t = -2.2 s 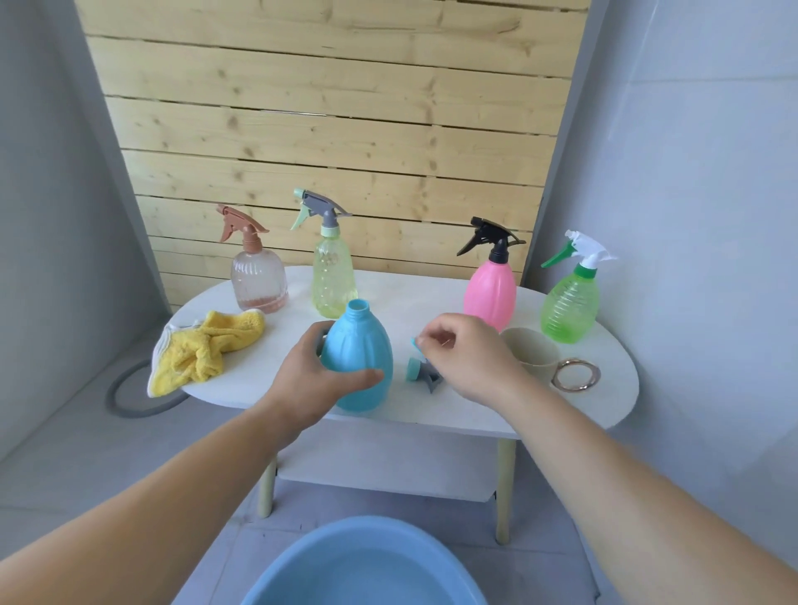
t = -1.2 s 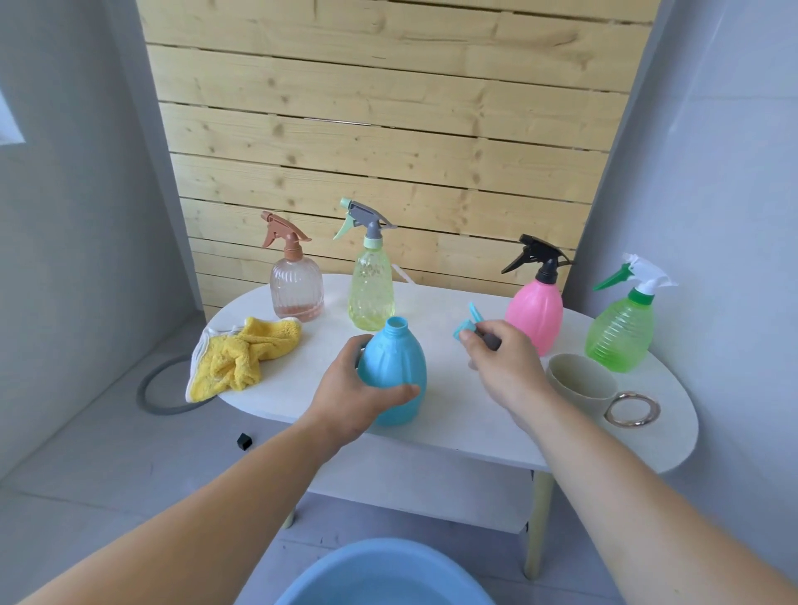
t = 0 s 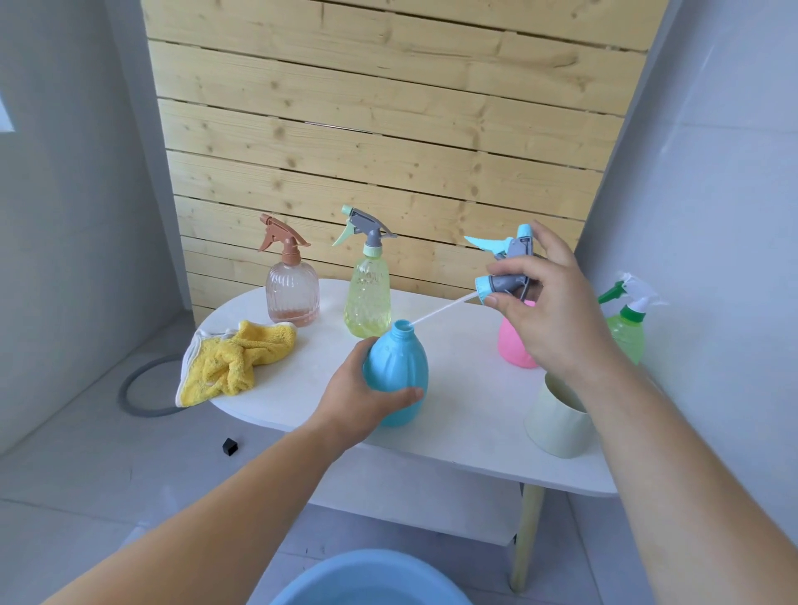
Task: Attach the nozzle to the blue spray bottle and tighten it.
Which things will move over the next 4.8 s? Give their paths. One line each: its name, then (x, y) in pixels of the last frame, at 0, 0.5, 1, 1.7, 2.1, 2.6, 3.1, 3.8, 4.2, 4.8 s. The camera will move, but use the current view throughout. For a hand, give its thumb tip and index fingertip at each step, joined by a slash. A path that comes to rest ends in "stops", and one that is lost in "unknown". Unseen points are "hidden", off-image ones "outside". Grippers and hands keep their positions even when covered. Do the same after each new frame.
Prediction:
blue spray bottle body: (398, 372) (401, 370) (414, 370) (418, 372) (426, 371) (436, 369) (436, 370) (439, 371) (437, 373) (446, 348)
blue and grey spray nozzle: (511, 266) (430, 282) (419, 298) (424, 298) (438, 297) (440, 295) (438, 296) (445, 298) (444, 296) (452, 277)
left hand: (419, 389)/(387, 339) (425, 389)/(391, 339) (435, 398)/(412, 341) (432, 399)/(416, 346) (440, 397)/(408, 351) (457, 394)/(418, 329) (466, 392)/(414, 344) (456, 389)/(420, 344) (437, 408)/(423, 346) (446, 382)/(426, 326)
right hand: (486, 299)/(481, 272) (422, 305)/(417, 279) (427, 318)/(402, 268) (420, 322)/(411, 272) (426, 329)/(433, 305) (442, 326)/(436, 307) (440, 324)/(434, 309) (445, 323)/(437, 308) (445, 335)/(451, 322) (494, 321)/(466, 326)

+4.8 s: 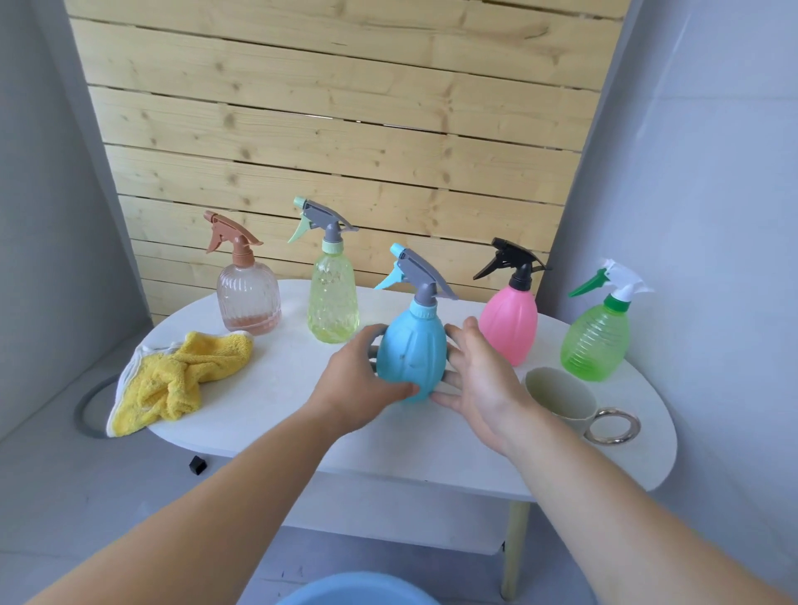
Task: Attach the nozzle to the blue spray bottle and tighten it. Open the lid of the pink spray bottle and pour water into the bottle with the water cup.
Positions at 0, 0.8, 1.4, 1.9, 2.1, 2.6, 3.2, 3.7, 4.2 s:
blue spray bottle body: (413, 354) (424, 321) stops
blue and grey spray nozzle: (418, 273) (424, 253) stops
pink spray bottle body: (509, 324) (509, 324) (509, 324) (509, 325) (509, 325) (506, 325) (520, 305) (507, 416) outside
black spray nozzle: (515, 261) (515, 261) (515, 261) (514, 261) (513, 260) (511, 260) (539, 231) (549, 291) (488, 439)
left hand: (418, 390)/(394, 328) (434, 344)/(401, 301) (432, 337)/(393, 312) (455, 347)/(439, 338) (444, 344)/(402, 316) (443, 338)/(403, 310) (484, 327)/(459, 306) (532, 483)/(479, 388) outside/(417, 538)
right hand: (467, 320)/(439, 326) (479, 285)/(441, 304) (506, 277)/(508, 289) (505, 291)/(523, 293) (504, 290)/(511, 292) (503, 292)/(513, 281) (528, 266)/(535, 254) (525, 331)/(534, 340) (470, 489)/(469, 478)

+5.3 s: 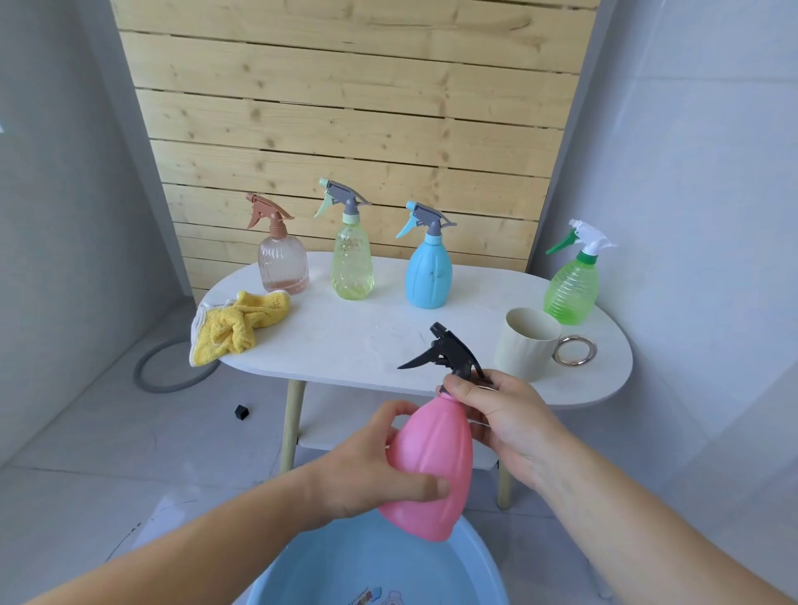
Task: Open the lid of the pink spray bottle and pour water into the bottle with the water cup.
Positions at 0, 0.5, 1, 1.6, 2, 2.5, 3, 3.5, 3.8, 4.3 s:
pink spray bottle body: (429, 467) (419, 462) (403, 457) (408, 466) (373, 461) (368, 450) (377, 448) (428, 444) (451, 453) (437, 453)
black spray nozzle: (454, 355) (453, 355) (439, 343) (449, 331) (497, 285) (435, 329) (435, 333) stops
cream cup with gold ring handle: (527, 343) (527, 343) (527, 343) (527, 343) (527, 343) (527, 343) (527, 343) (527, 343) (529, 342) (508, 345)
left hand: (446, 490)/(429, 414) (436, 478)/(427, 414) (398, 459)/(419, 414) (411, 473)/(420, 422) (391, 475)/(370, 420) (383, 462)/(365, 407) (393, 460)/(373, 404) (445, 464)/(424, 402) (470, 472)/(451, 410) (458, 478)/(434, 408)
right hand: (443, 379)/(444, 377) (442, 382)/(447, 374) (433, 374)/(423, 355) (440, 360)/(443, 352) (472, 296)/(484, 306) (420, 331)/(433, 346) (430, 333)/(450, 339) (564, 312)/(559, 319) (575, 347)/(581, 352) (549, 364)/(550, 378)

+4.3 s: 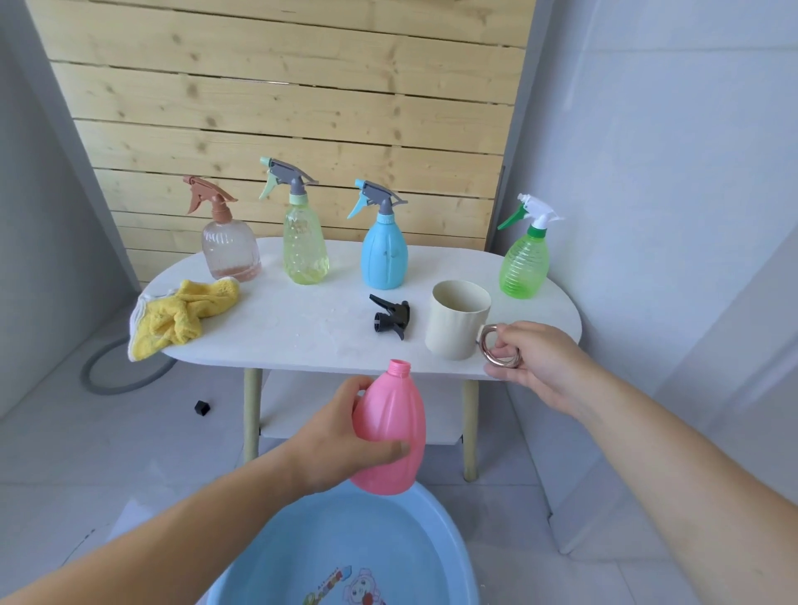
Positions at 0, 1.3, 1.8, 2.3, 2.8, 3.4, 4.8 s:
pink spray bottle body: (388, 430) outside outside outside (296, 592) (305, 576) (307, 574)
cream cup with gold ring handle: (456, 319) (367, 555) (372, 560) (355, 560) (347, 524) (344, 507) (336, 502)
left hand: (406, 452)/(385, 387) outside/(300, 592) outside/(301, 580) outside/(290, 576) outside/(291, 561) outside/(309, 543) outside/(309, 544)
right hand: (497, 336)/(496, 349) (389, 564)/(405, 589) (395, 567)/(413, 589) (387, 556)/(396, 585) (394, 513)/(397, 539) (395, 496)/(404, 523) (382, 494)/(380, 508)

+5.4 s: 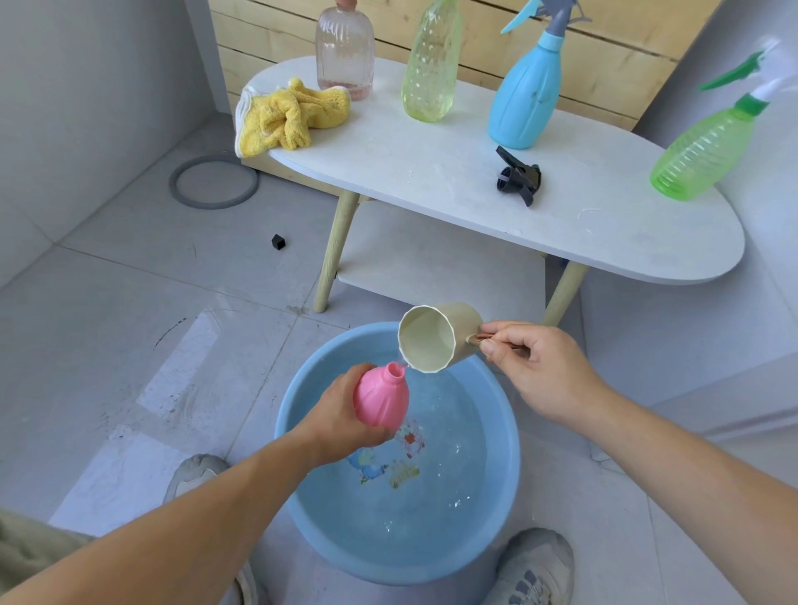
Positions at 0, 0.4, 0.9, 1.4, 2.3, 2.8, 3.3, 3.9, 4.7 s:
pink spray bottle body: (382, 398) (383, 398) (383, 398) (383, 400) (383, 399) (382, 399) (380, 401) (363, 408) (365, 411)
cream cup with gold ring handle: (439, 337) (438, 334) (437, 333) (434, 331) (430, 327) (425, 323) (425, 331) (413, 406) (425, 399)
left hand: (395, 435)/(384, 376) (397, 436)/(385, 374) (397, 436)/(386, 375) (398, 437)/(387, 377) (397, 437)/(387, 377) (395, 436)/(386, 377) (393, 439)/(381, 380) (375, 443)/(360, 390) (377, 447)/(362, 390)
right hand: (484, 345)/(473, 352) (483, 345)/(473, 350) (480, 344)/(473, 352) (478, 345)/(472, 355) (471, 353)/(473, 364) (469, 352)/(473, 364) (459, 348)/(457, 362) (432, 405)/(455, 419) (437, 410)/(458, 431)

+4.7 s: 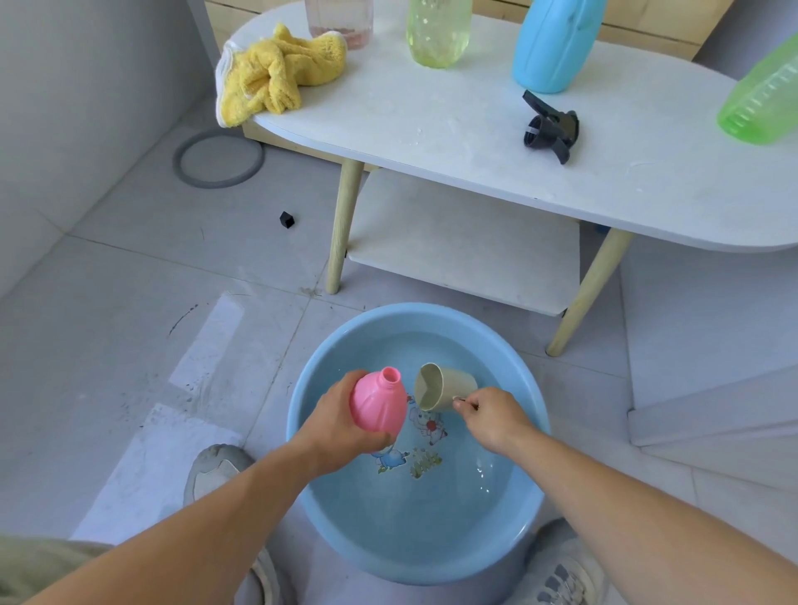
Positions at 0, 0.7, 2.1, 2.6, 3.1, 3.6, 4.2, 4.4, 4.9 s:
pink spray bottle body: (379, 403) (375, 401) (390, 390) stops
cream cup with gold ring handle: (445, 388) (430, 376) (442, 333) (444, 326) (444, 322) (440, 321) (437, 316) (434, 313) (428, 310)
left hand: (392, 442)/(376, 380) (388, 440)/(373, 379) (407, 430)/(388, 364) stops
right hand: (458, 399)/(482, 423) (464, 383)/(471, 408) (491, 343)/(488, 359) (495, 340)/(491, 352) (496, 337)/(495, 352) (490, 342)/(489, 360) (488, 348)/(490, 358) (488, 349)/(489, 357) (480, 352)/(490, 359)

